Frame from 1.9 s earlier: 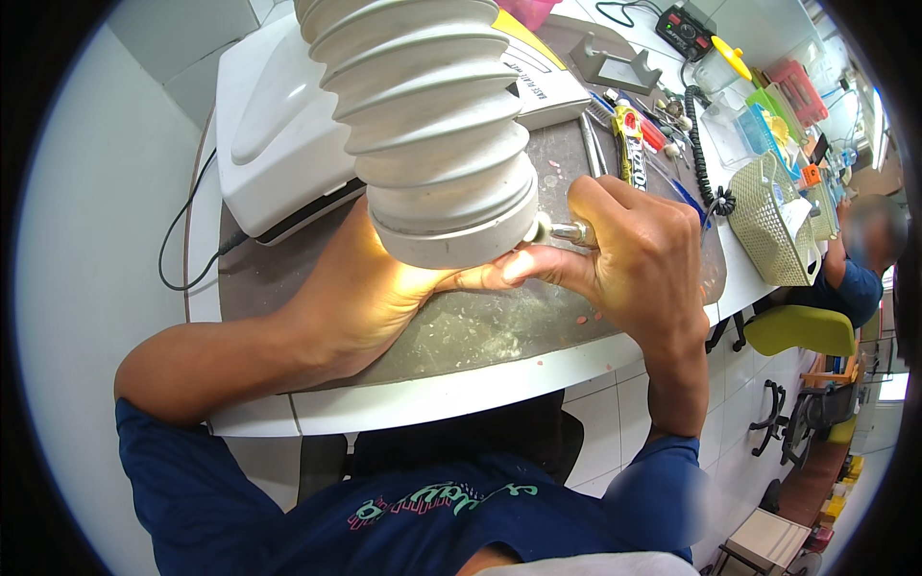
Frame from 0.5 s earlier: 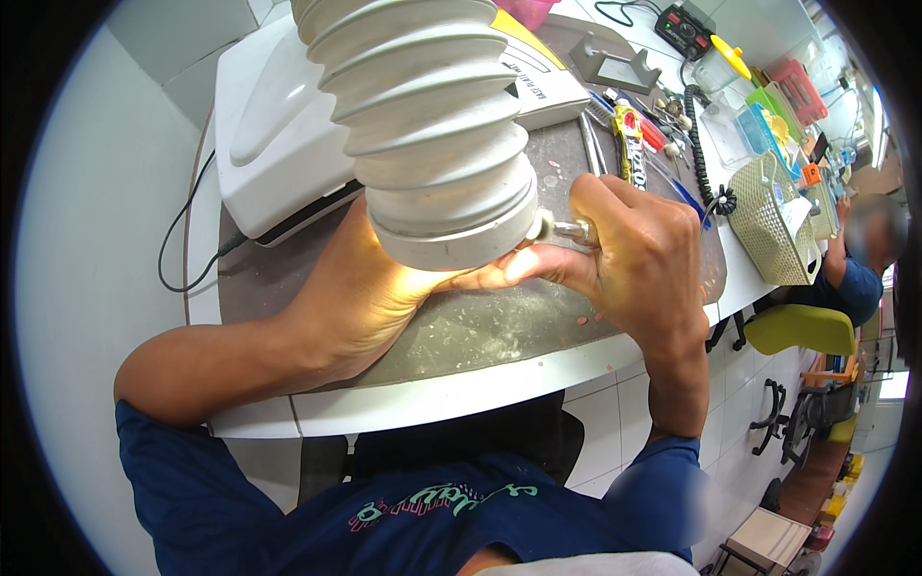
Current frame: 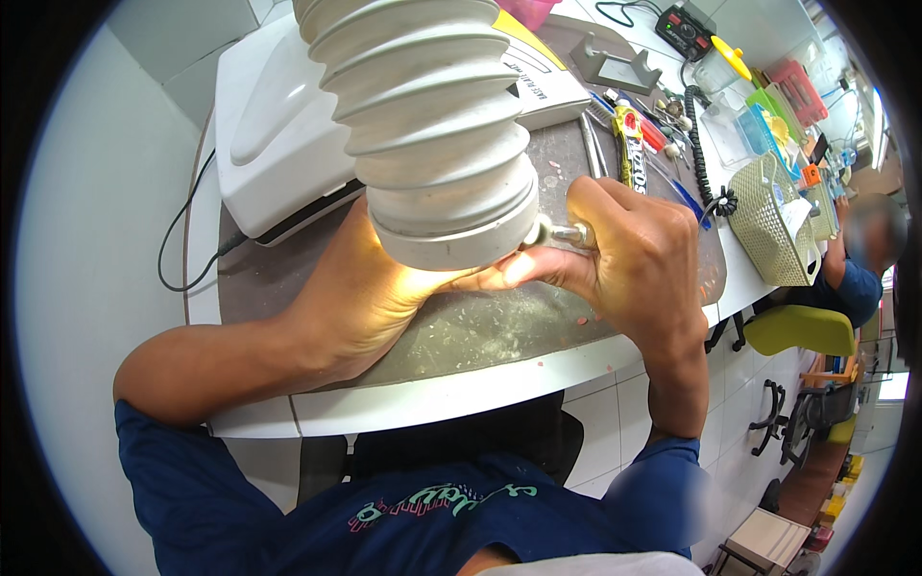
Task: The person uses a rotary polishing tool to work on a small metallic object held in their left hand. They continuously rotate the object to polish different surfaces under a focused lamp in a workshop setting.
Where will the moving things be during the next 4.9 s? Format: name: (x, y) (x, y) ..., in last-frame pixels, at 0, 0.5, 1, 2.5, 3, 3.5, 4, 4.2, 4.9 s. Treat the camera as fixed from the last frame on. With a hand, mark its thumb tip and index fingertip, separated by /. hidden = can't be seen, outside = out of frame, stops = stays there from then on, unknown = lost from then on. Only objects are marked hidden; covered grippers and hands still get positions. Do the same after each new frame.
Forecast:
left hand: (489, 252)/(500, 204) (485, 250)/(498, 204) (486, 251)/(497, 209) (496, 259)/(507, 209) (496, 258)/(505, 208) (497, 257)/(509, 206) (503, 255)/(516, 212) (502, 257)/(513, 211) (521, 279)/(514, 231)
right hand: (504, 276)/(598, 237) (507, 276)/(598, 235) (506, 279)/(597, 233) (512, 276)/(600, 236) (509, 280)/(597, 236) (509, 280)/(599, 237) (509, 286)/(599, 239) (509, 283)/(599, 240) (517, 291)/(605, 239)

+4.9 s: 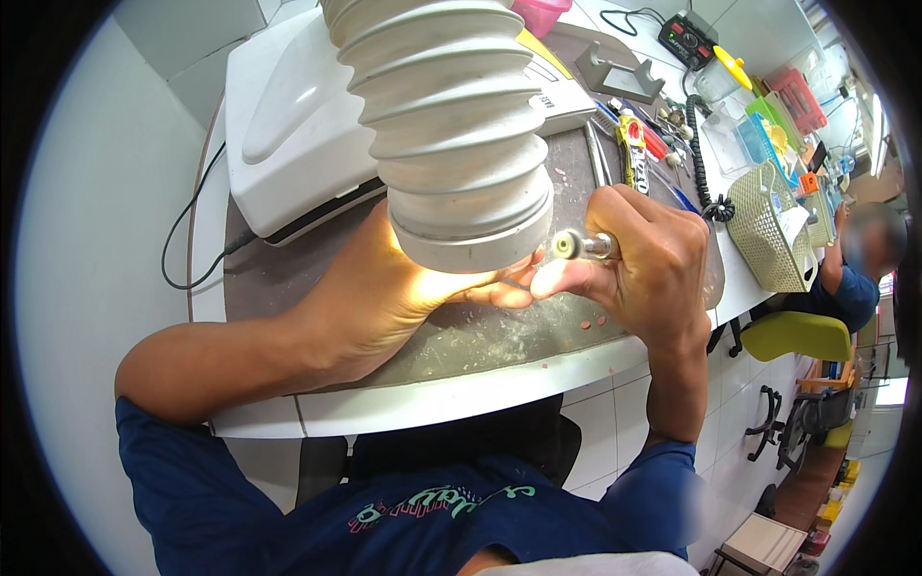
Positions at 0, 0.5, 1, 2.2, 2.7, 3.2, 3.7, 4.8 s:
left hand: (531, 281)/(522, 235) (506, 251)/(513, 209) (516, 255)/(522, 216) (520, 262)/(526, 216) (507, 247)/(521, 206) (524, 272)/(510, 217) (522, 262)/(515, 222) (506, 258)/(519, 212)
right hand: (524, 293)/(609, 244) (522, 292)/(609, 243) (514, 298)/(602, 246) (511, 291)/(603, 245) (512, 283)/(601, 238) (525, 262)/(607, 237) (525, 272)/(611, 238) (517, 276)/(603, 239)

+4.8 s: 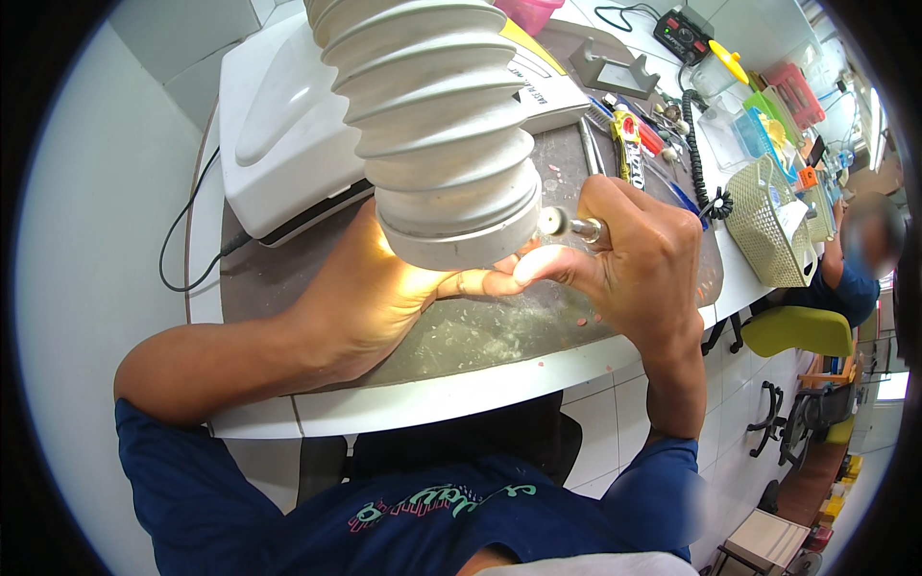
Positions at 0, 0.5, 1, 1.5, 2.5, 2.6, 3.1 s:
rotary polishing handpiece: (589, 229) (582, 234) (578, 232) (578, 238) (668, 184) (667, 183) (686, 222)
small metallic object: hidden hidden (527, 246) (524, 249) hidden hidden (355, 336)
left hand: (498, 257)/(512, 210) (495, 248)/(512, 208) (496, 252)/(504, 215) (493, 251)/(502, 211) (491, 248)/(519, 211) (487, 246)/(514, 211) (343, 331)/(348, 324)
right hand: (511, 275)/(598, 237) (509, 277)/(595, 239) (506, 287)/(595, 238) (505, 292)/(597, 244) (652, 181)/(648, 144) (652, 180)/(648, 144) (713, 270)/(729, 246)

